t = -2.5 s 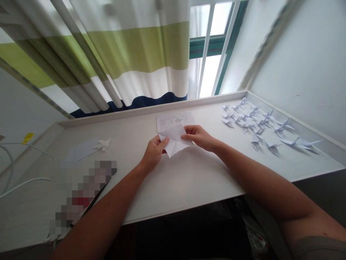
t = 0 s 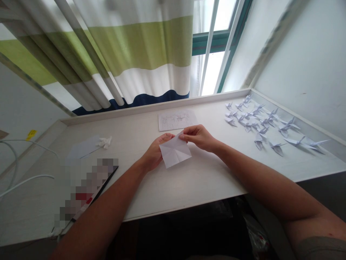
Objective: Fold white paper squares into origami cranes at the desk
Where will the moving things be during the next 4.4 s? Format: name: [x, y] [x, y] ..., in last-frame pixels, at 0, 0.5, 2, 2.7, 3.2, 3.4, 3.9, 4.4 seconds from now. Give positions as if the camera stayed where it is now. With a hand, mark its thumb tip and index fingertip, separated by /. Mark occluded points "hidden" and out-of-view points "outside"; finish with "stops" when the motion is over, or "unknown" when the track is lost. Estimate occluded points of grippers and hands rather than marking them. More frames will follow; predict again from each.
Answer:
white origami paper square: [175, 151] [176, 152] [176, 153] [177, 154] [177, 153] [179, 148] [186, 136] [189, 133]
left hand: [174, 133]/[177, 139] [178, 136]/[181, 139] [179, 139]/[182, 144] [181, 140]/[182, 144] [181, 139]/[181, 145] [180, 140]/[179, 146] stops
right hand: [179, 137]/[182, 141] [176, 136]/[182, 138] [176, 138]/[177, 140] [176, 137]/[178, 141] [174, 137]/[178, 141] [178, 131]/[183, 136] [189, 120]/[192, 125] [192, 116]/[195, 120]

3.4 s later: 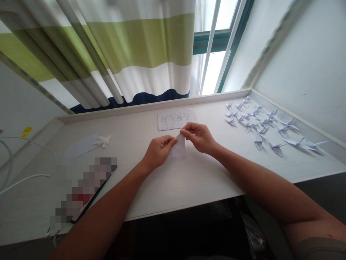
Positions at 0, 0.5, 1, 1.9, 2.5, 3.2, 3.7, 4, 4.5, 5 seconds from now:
white origami paper square: [179, 147] [186, 136] [190, 133] [188, 131] [185, 130] [182, 135] [183, 139] [183, 141] [183, 148] [179, 146]
left hand: [180, 140]/[179, 145] [178, 139]/[178, 146] [179, 141]/[179, 147] [176, 139]/[176, 134] [173, 135]/[174, 132] [171, 137]/[171, 133] [171, 138]/[174, 136] [175, 141]/[178, 139] [175, 139]/[177, 142] [174, 137]/[173, 139]
right hand: [178, 131]/[184, 136] [190, 119]/[192, 124] [193, 115]/[195, 120] [195, 115]/[200, 126] [186, 125]/[187, 120] [183, 132]/[185, 127] [178, 144]/[177, 137] [177, 143]/[177, 143] [177, 142]/[177, 146] [179, 140]/[181, 144]

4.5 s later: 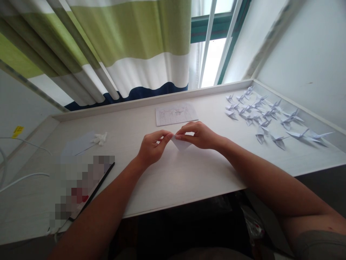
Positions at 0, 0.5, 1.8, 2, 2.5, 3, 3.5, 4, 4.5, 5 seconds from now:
white origami paper square: [181, 143] [177, 141] [178, 140] [177, 141] [178, 144] [179, 144] [180, 142] [183, 138] [185, 136] [182, 143]
left hand: [173, 134]/[175, 138] [171, 133]/[170, 135] [176, 137]/[175, 135] [176, 136]/[175, 138] [177, 138]/[176, 139] [177, 139]/[175, 140] [177, 138]/[176, 141] [178, 138]/[175, 142] [178, 139]/[172, 145] [180, 137]/[176, 142]
right hand: [175, 138]/[175, 142] [177, 135]/[179, 139] [177, 133]/[177, 133] [177, 132]/[178, 134] [176, 134]/[176, 133] [176, 132]/[176, 132] [177, 127]/[183, 135] [183, 116]/[189, 131] [184, 115]/[191, 129] [177, 122]/[179, 134]

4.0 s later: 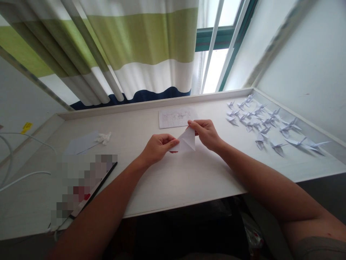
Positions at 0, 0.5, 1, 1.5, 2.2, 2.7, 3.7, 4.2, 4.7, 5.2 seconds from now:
white origami paper square: [186, 141] [188, 139] [185, 145] [185, 141] [188, 136] [186, 131] [177, 131] [176, 137] [176, 130] [173, 131]
left hand: [181, 141]/[178, 145] [181, 141]/[175, 147] [183, 139]/[179, 145] [183, 140]/[179, 145] [182, 138]/[176, 145] [179, 136]/[173, 145] [167, 131]/[170, 136] [170, 134]/[170, 136] [170, 130]/[167, 128] [165, 136]/[169, 125]
right hand: [188, 120]/[192, 134] [188, 119]/[194, 132] [181, 125]/[182, 137] [183, 122]/[188, 136] [190, 117]/[192, 125] [183, 131]/[180, 127] [182, 129]/[185, 133] [182, 131]/[190, 138] [182, 131]/[180, 127] [185, 127]/[183, 121]

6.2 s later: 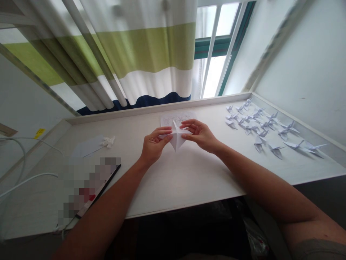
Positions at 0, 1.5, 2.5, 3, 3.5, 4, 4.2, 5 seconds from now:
right hand: [182, 137]/[183, 125] [181, 137]/[179, 131] [180, 139]/[177, 131] [179, 138]/[176, 134] [179, 137]/[178, 131] [179, 136]/[179, 129] [179, 136]/[178, 130] [179, 137]/[179, 132]

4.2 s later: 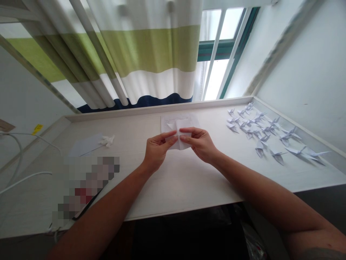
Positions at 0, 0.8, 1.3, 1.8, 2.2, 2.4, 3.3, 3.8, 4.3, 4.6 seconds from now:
left hand: [180, 138]/[176, 131] [177, 138]/[175, 135] [177, 139]/[177, 136] [177, 138]/[177, 136] [176, 138]/[176, 136] [175, 138]/[175, 135] [177, 140]/[178, 138] [178, 141]/[179, 140] [176, 137]/[169, 125] [175, 135]/[165, 127]
right hand: [181, 137]/[180, 131] [180, 139]/[180, 133] [180, 139]/[180, 136] [178, 138]/[177, 136] [177, 137]/[175, 136] [176, 139]/[176, 135] [179, 139]/[176, 139] [178, 141]/[177, 143] [180, 136]/[178, 137] [180, 136]/[180, 137]

